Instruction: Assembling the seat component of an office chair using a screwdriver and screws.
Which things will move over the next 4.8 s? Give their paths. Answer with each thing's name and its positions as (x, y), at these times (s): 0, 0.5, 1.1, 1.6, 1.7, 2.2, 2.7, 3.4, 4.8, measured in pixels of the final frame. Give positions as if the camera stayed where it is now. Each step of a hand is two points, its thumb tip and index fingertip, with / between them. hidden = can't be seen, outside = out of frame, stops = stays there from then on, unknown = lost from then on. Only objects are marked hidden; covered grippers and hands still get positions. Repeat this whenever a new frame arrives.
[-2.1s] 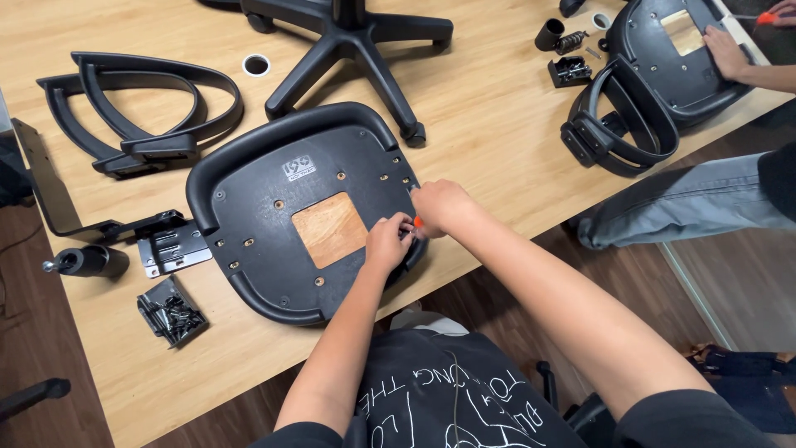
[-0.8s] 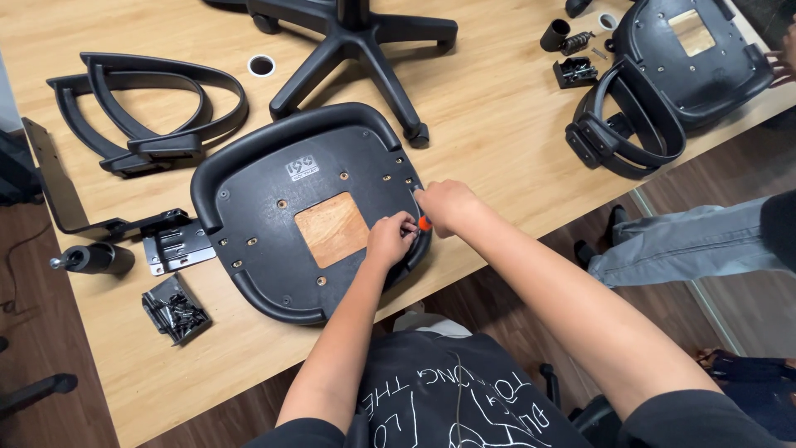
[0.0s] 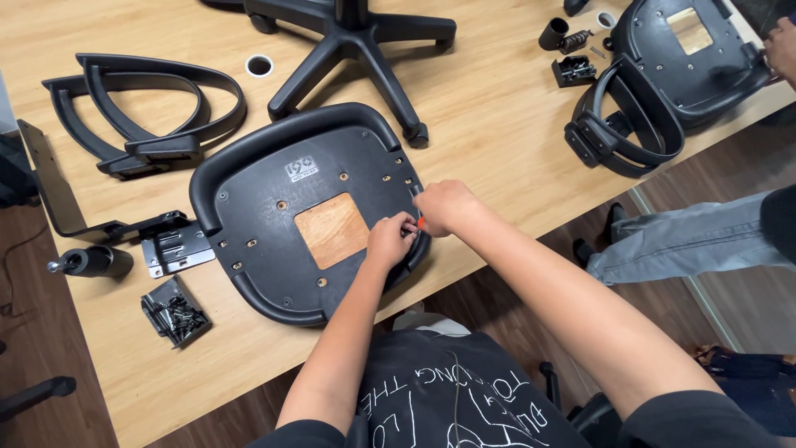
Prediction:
orange and blue screwdriver: (422, 223) (423, 221) (421, 221) (422, 220) (421, 221) (416, 221) (344, 190) (192, 261) (158, 214)
left hand: (413, 235)/(412, 224) (413, 235)/(411, 224) (407, 240)/(411, 225) (405, 238)/(411, 224) (404, 238)/(411, 223) (415, 236)/(412, 226) (357, 225)/(349, 218) (237, 306)/(219, 301) (226, 310)/(226, 305)
right hand: (435, 226)/(429, 208) (435, 223)/(435, 211) (442, 219)/(432, 210) (442, 215)/(436, 208) (440, 220)/(438, 214) (425, 225)/(432, 212) (334, 203)/(345, 176) (181, 276)/(194, 248) (147, 215)/(162, 200)

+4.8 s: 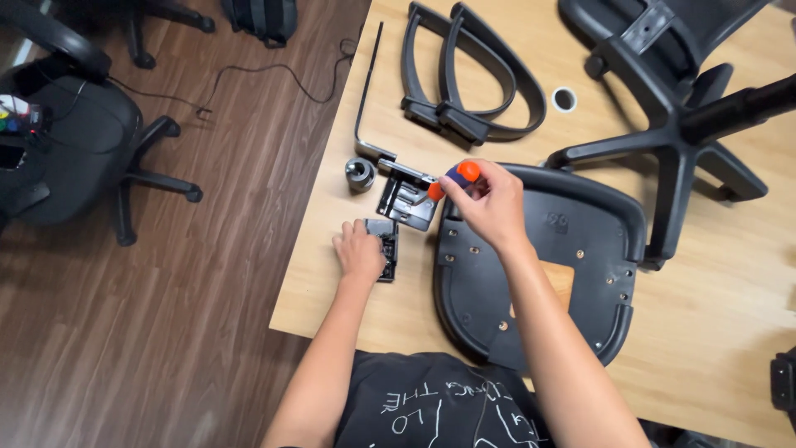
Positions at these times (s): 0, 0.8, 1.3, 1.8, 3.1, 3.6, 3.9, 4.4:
orange and blue screwdriver: (450, 183) (527, 180) (538, 172) (543, 169) stops
small metal screw: hidden (424, 217) (459, 189) (466, 182) (472, 188) stops
left hand: (378, 254)/(380, 250) (422, 217)/(411, 215) (449, 196)/(459, 186) (463, 181)/(460, 174) (472, 188)/(473, 187) stops
right hand: (445, 180)/(458, 174) (527, 176)/(537, 166) (535, 172)/(547, 159) (542, 167)/(553, 157) (544, 157)/(549, 149) stops

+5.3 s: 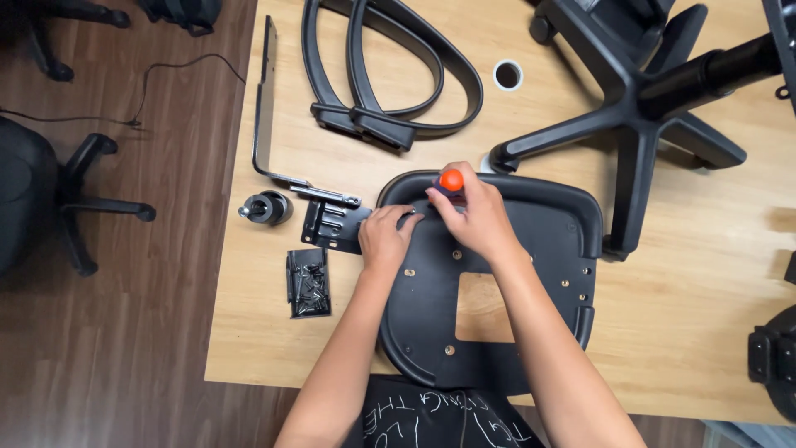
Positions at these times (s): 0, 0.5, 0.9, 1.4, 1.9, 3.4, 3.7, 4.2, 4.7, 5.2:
orange and blue screwdriver: (445, 187) (431, 193) (427, 195) (423, 202) (412, 203) (400, 214) (398, 213) (405, 214) (424, 211) (417, 203)
right hand: (431, 193)/(444, 174) (423, 200)/(431, 178) (416, 206)/(425, 181) (413, 214)/(421, 188) (417, 219)/(402, 192) (387, 223)/(384, 190) (397, 228)/(380, 199) (391, 228)/(382, 205) (402, 207)/(434, 196) (408, 206)/(425, 187)

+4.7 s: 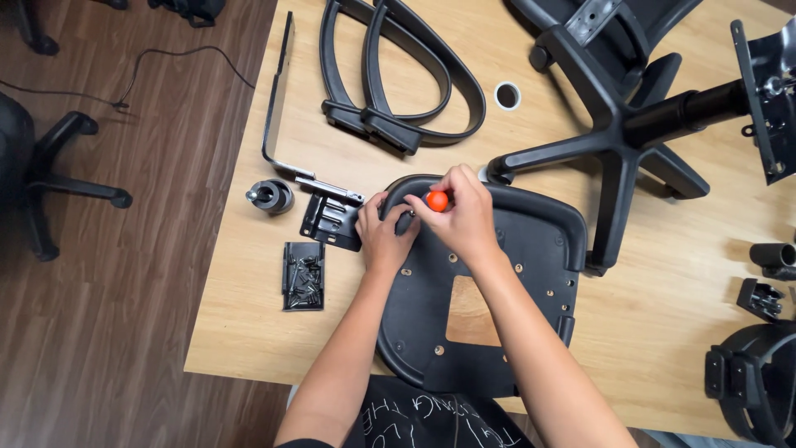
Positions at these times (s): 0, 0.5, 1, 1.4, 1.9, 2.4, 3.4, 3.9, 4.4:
right hand: (411, 198)/(443, 191) (418, 197)/(436, 181) (431, 203)/(417, 178) (422, 201)/(412, 180) (420, 195)/(437, 182) (433, 226)/(418, 203) (428, 195)/(444, 178) (442, 210)/(426, 189) (419, 196)/(420, 184)

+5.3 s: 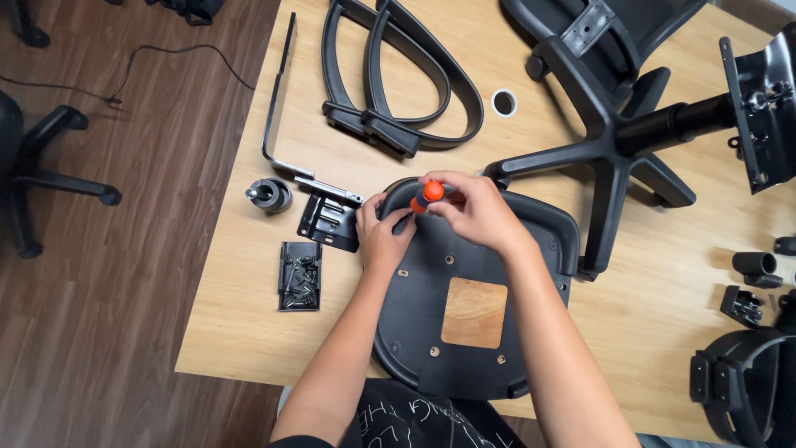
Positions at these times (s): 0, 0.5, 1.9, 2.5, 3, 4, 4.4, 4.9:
left hand: (413, 221)/(409, 212) (413, 221)/(409, 212) (413, 220)/(409, 211) (413, 216)/(408, 211) (413, 219)/(409, 210) (413, 218)/(408, 211) (417, 221)/(409, 212) (422, 205)/(415, 174)
right hand: (433, 208)/(424, 180) (431, 211)/(418, 186) (429, 207)/(415, 184) (429, 206)/(407, 181) (412, 192)/(436, 178) (428, 206)/(414, 182) (414, 193)/(438, 183) (421, 196)/(421, 174)

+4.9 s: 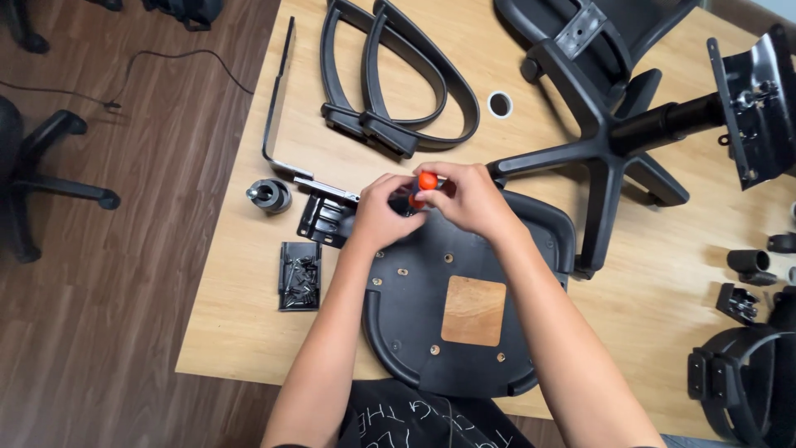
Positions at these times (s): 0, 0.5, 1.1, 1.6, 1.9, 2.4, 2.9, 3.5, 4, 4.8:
orange and blue screwdriver: (423, 189) (417, 180) (420, 188) (416, 198) (424, 192) (407, 205) (341, 246) (332, 264) (331, 261) (333, 274)
left hand: (421, 206)/(413, 175) (417, 194)/(412, 174) (418, 199)/(417, 176) (426, 215)/(420, 185) (422, 207)/(421, 188) (368, 230)/(361, 208) (311, 266)/(311, 258) (309, 273)/(305, 256) (311, 270)/(307, 260) (322, 289)/(321, 276)
right hand: (420, 196)/(419, 175) (425, 193)/(418, 160) (415, 191)/(431, 179) (419, 206)/(413, 184) (409, 189)/(444, 185) (411, 216)/(412, 186) (339, 257)/(354, 222) (328, 276)/(346, 242) (328, 274)/(347, 242) (333, 286)/(345, 254)

